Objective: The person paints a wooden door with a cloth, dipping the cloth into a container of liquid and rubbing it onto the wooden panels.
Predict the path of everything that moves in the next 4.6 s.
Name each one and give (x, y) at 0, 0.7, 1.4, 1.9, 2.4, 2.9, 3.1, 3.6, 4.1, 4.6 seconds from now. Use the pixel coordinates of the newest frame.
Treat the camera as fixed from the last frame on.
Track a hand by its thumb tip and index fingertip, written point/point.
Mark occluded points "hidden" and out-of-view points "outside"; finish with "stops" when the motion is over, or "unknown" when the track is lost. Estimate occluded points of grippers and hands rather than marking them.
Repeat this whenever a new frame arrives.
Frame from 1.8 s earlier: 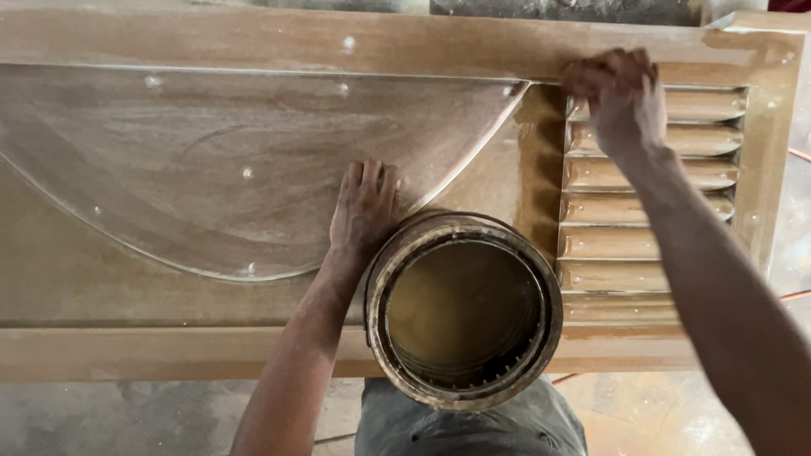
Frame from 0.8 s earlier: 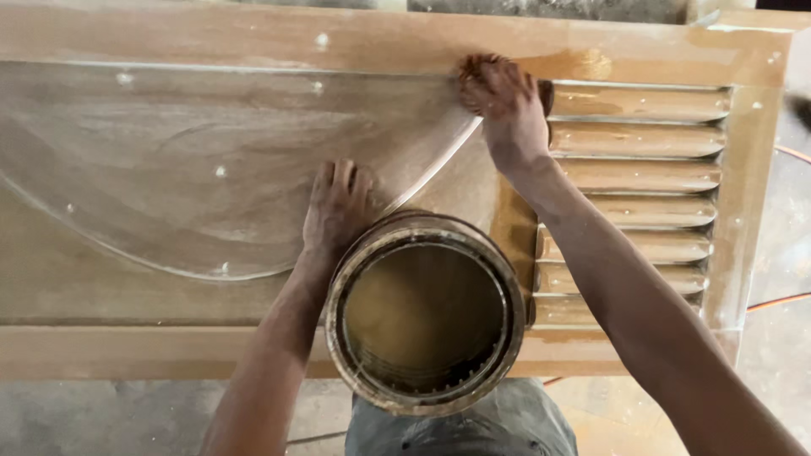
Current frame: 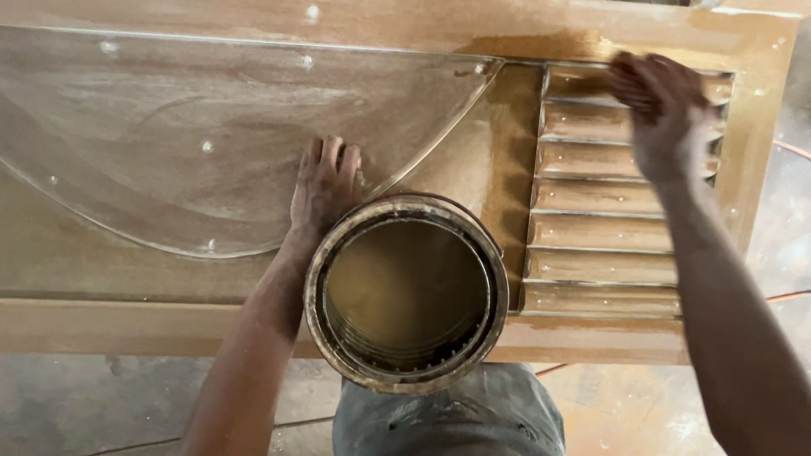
dark metal paint can: (407, 294) (407, 294) (407, 294) (407, 294) (407, 294) (381, 302) (380, 301) outside outside outside
brown stained cloth: (631, 84) (530, 292) (540, 279) (623, 347) (393, 278) (411, 325) (400, 303) (66, 213) outside outside
left hand: (361, 172)/(356, 156) (360, 165)/(355, 154) (362, 157)/(354, 152) (356, 158)/(345, 143) (307, 193)/(337, 194) (380, 265)/(397, 219) (392, 249)/(426, 236) outside outside outside
right hand: (630, 85)/(634, 62) (552, 319)/(521, 293) (550, 287)/(527, 261) (676, 365)/(679, 314) (419, 325)/(396, 272) (394, 349)/(402, 296) (392, 327)/(388, 273) (81, 240)/(68, 202) outside outside

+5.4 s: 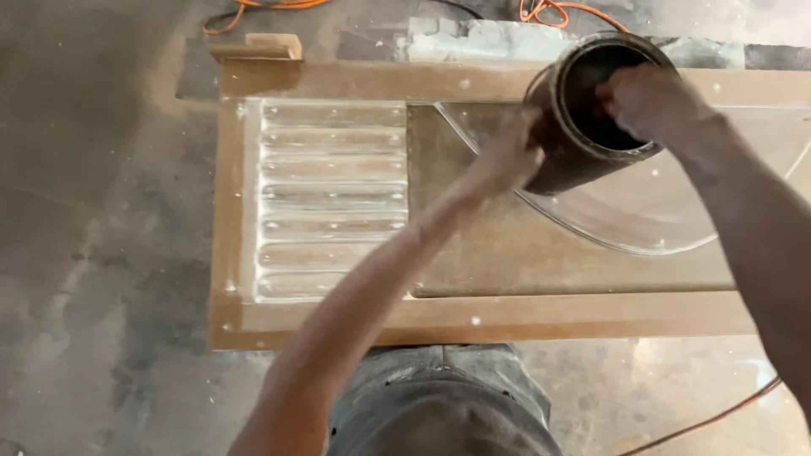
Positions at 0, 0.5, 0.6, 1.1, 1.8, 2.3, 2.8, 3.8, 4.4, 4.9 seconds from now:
brown stained cloth: (608, 98) (616, 117) (606, 140) (604, 157) (568, 137) (599, 147) (612, 150) (468, 181) (352, 151) (422, 144)
left hand: (540, 148)/(543, 103) (559, 173)/(523, 115) (561, 162)/(527, 108) (537, 169)/(514, 123) (529, 175)/(513, 129) (520, 166)/(531, 132) (504, 181)/(531, 148) (323, 183)/(327, 165) (313, 192)/(318, 170) (314, 193)/(316, 173)
right hand: (606, 102)/(599, 91) (618, 135)/(627, 120) (610, 150)/(590, 131) (629, 178)/(583, 152) (572, 146)/(568, 141) (615, 162)/(591, 130) (630, 176)/(589, 152) (469, 186)/(464, 164) (347, 162)/(341, 149) (419, 156)/(416, 145)

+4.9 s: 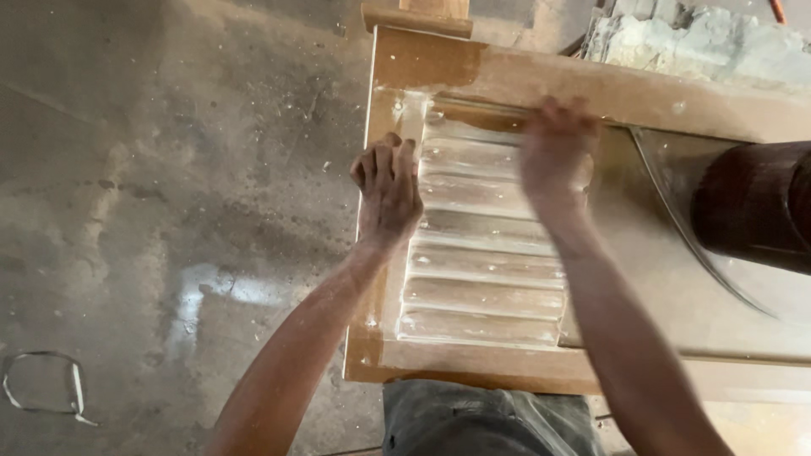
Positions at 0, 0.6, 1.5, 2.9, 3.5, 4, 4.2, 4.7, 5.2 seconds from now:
brown stained cloth: (553, 118) (589, 132) (622, 128) (437, 143) (452, 121) (553, 158) (461, 131) (451, 136) (506, 150)
left hand: (406, 168)/(414, 144) (402, 169)/(406, 146) (396, 179)/(400, 148) (387, 164)/(384, 146) (392, 160)/(390, 140) (385, 156)/(384, 139) (387, 156)/(385, 138) (390, 157)/(386, 137) (395, 158)/(393, 140)
right hand: (543, 134)/(542, 116) (579, 143)/(583, 130) (601, 132)/(622, 105) (438, 152)/(430, 144) (441, 134)/(446, 116) (555, 165)/(572, 151) (459, 141)/(463, 136) (504, 137)/(467, 115) (517, 156)/(506, 141)

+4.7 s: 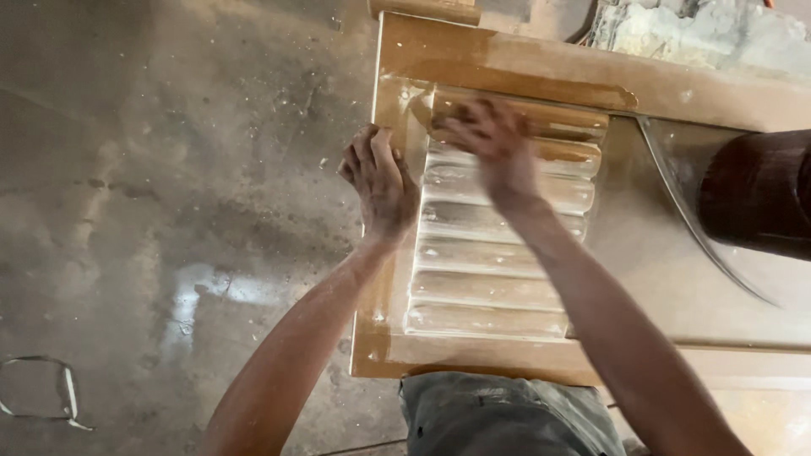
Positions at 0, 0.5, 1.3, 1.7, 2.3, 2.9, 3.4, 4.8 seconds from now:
brown stained cloth: (459, 124) (515, 135) (543, 142) (605, 156) (528, 169) (465, 157) (579, 181) (538, 160)
left hand: (396, 150)/(391, 129) (402, 150)/(398, 131) (405, 146)/(402, 128) (410, 148)/(402, 126) (396, 144)/(387, 123) (402, 141)/(391, 120) (407, 144)/(389, 120) (395, 132)/(380, 112)
right hand: (516, 123)/(475, 100) (527, 141)/(515, 125) (554, 157)/(562, 139) (601, 168)/(607, 151) (512, 177)/(524, 175) (465, 165)/(477, 151) (565, 188)/(576, 177) (530, 167)/(512, 158)

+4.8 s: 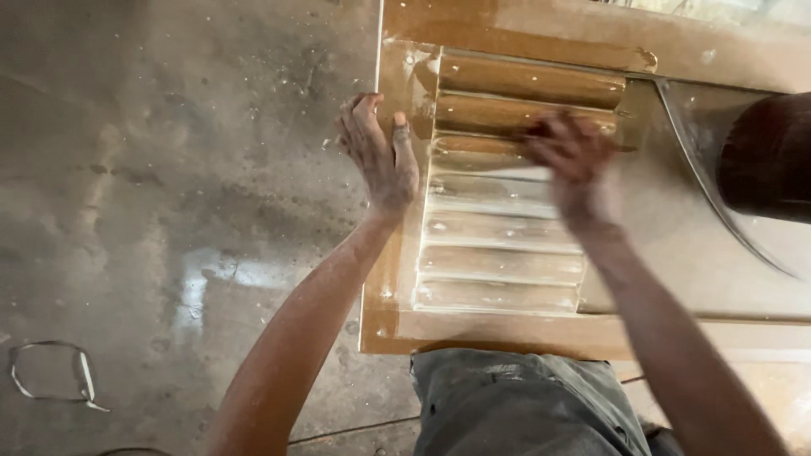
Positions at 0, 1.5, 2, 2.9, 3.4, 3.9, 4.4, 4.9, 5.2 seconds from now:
brown stained cloth: (550, 137) (557, 178) (423, 151) (600, 186) (434, 160) (569, 157) (509, 173) (666, 169) (766, 166)
left hand: (398, 116)/(383, 99) (396, 114)/(373, 93) (374, 110)/(354, 90) (380, 107)/(363, 89) (374, 101)/(356, 87) (370, 101)/(356, 87) (375, 98)/(352, 79) (404, 92)/(373, 70) (450, 137)/(424, 117)
right hand: (542, 145)/(522, 137) (545, 189)/(544, 181) (428, 174)/(428, 155) (593, 187)/(589, 182) (465, 164)/(465, 139) (562, 172)/(553, 150) (514, 187)/(491, 179) (681, 155)/(666, 137) (737, 125)/(725, 103)

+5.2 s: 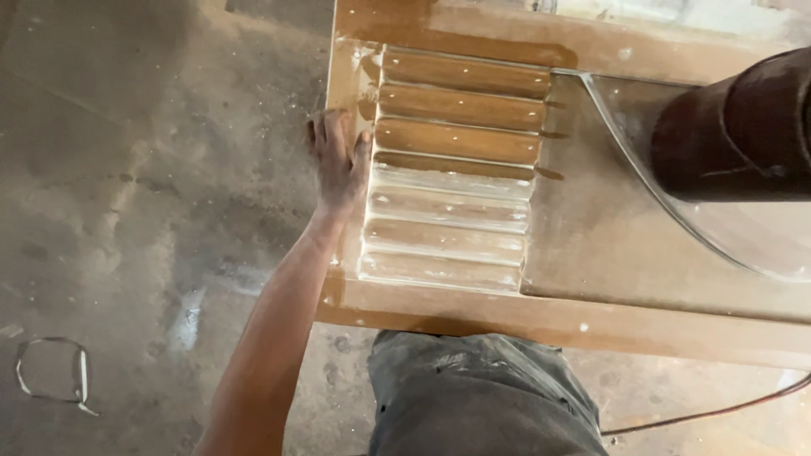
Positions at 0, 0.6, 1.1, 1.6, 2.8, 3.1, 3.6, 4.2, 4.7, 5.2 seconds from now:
brown stained cloth: (651, 161) outside (650, 198) (412, 181) (404, 166) (389, 172) (548, 196) (535, 193) (521, 217) (396, 206)
left hand: (363, 130)/(349, 118) (385, 125)/(365, 111) (378, 132)/(372, 112) (367, 140)/(357, 120) (351, 133)/(343, 111) (349, 134)/(342, 112) (349, 135)/(345, 118) (353, 136)/(346, 122) (356, 138)/(348, 121) (363, 156)/(352, 130)
right hand: (623, 127)/(609, 108) (806, 173)/outside (649, 209)/(651, 175) (443, 157)/(432, 156) (404, 180)/(395, 150) (385, 185)/(378, 165) (542, 211)/(529, 205) (525, 204)/(520, 203) (530, 233)/(518, 213) (421, 229)/(406, 208)

